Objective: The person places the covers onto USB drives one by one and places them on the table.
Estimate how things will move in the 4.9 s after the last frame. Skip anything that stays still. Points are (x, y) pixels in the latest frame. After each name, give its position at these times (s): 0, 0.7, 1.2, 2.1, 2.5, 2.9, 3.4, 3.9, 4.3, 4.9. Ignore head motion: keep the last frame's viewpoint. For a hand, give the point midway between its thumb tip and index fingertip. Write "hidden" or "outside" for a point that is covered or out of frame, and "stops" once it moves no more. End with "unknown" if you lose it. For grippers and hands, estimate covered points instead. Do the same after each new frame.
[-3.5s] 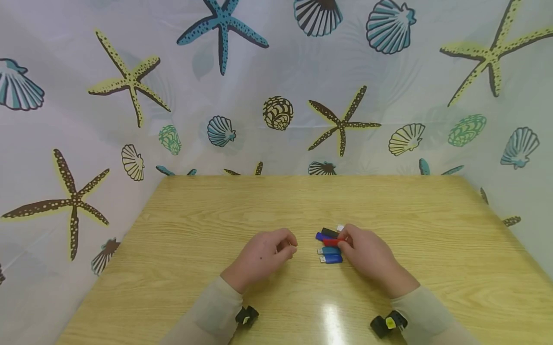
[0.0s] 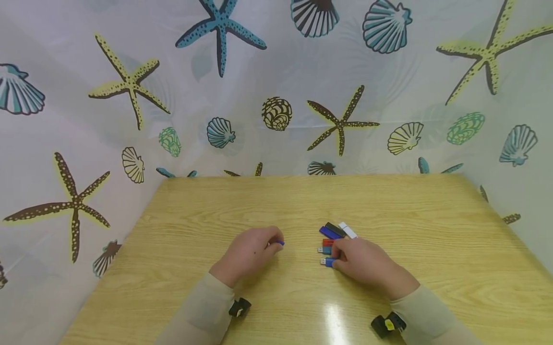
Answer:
blue USB drive: (329, 262) (327, 261) (317, 258) (314, 258) (313, 260) (314, 258) (314, 257) (316, 259) (322, 262) (327, 266)
blue USB cap: (281, 243) (293, 249) (296, 252) (301, 257) (303, 259) (307, 257) (308, 257) (309, 258) (316, 261) (320, 260)
left hand: (284, 242) (296, 248) (298, 250) (302, 256) (303, 257) (307, 256) (310, 254) (306, 252) (300, 248) (279, 231)
right hand: (332, 257) (331, 257) (320, 254) (317, 255) (316, 255) (316, 253) (317, 251) (321, 254) (326, 254) (328, 251)

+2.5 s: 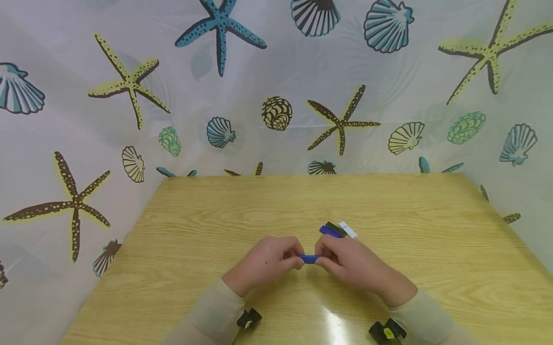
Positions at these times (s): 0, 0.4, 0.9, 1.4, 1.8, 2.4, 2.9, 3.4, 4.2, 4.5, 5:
blue USB drive: (313, 260) (315, 258) (314, 257) (316, 259) (322, 262) (326, 266) stops
blue USB cap: (303, 259) (307, 257) (308, 257) (309, 258) (315, 261) stops
teal USB cap: (264, 241) (264, 241) (264, 241) (264, 241) (264, 241) (263, 241) (263, 241) (263, 251) (274, 242) (279, 241) (285, 244)
left hand: (303, 257) (307, 256) (309, 254) (306, 253) (300, 248) (279, 231) (268, 236) (265, 247) (279, 240) (283, 240) (289, 243)
right hand: (316, 255) (316, 253) (317, 251) (321, 254) (326, 255) (328, 251) (328, 250) (329, 250) (332, 242) (331, 245) (331, 251)

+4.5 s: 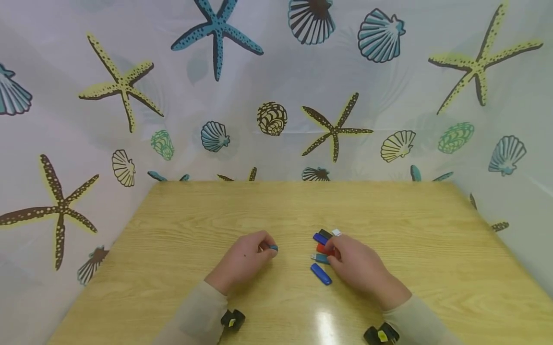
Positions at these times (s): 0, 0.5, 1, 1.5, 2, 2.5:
teal USB drive: (321, 258) (322, 260) (321, 258) (307, 254) (304, 257) (303, 262)
teal USB cap: (274, 248) (280, 251) (281, 251) (285, 251) (289, 256) (292, 260)
left hand: (278, 246) (283, 250) (284, 250) (288, 249) (293, 254) (294, 259)
right hand: (325, 252) (326, 258) (326, 258) (314, 255) (310, 256) (309, 259)

